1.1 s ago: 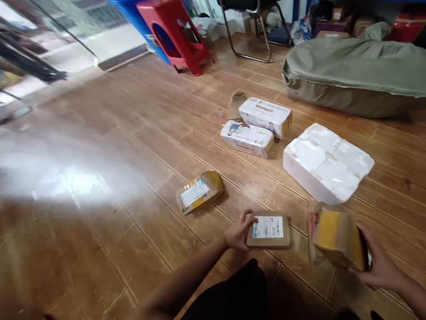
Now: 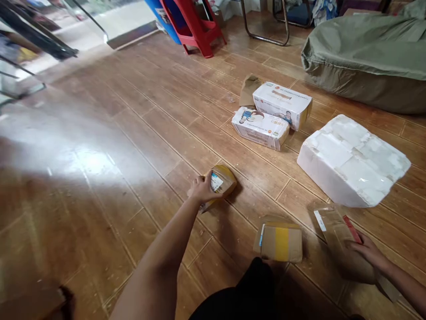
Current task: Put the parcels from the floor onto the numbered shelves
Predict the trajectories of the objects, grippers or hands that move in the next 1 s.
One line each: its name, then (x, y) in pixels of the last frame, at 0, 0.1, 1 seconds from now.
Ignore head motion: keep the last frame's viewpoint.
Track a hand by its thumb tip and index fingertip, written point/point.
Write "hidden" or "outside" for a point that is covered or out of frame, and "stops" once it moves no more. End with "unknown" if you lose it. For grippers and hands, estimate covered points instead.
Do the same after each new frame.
brown box with red tape: (346, 245) (347, 247) (285, 254)
yellow-taped parcel with shipping label: (217, 185) (225, 191) (237, 202)
tiny brown box: (387, 288) (387, 288) (363, 257)
left hand: (224, 194)/(210, 171) (232, 205)/(219, 179) (241, 223)/(236, 189)

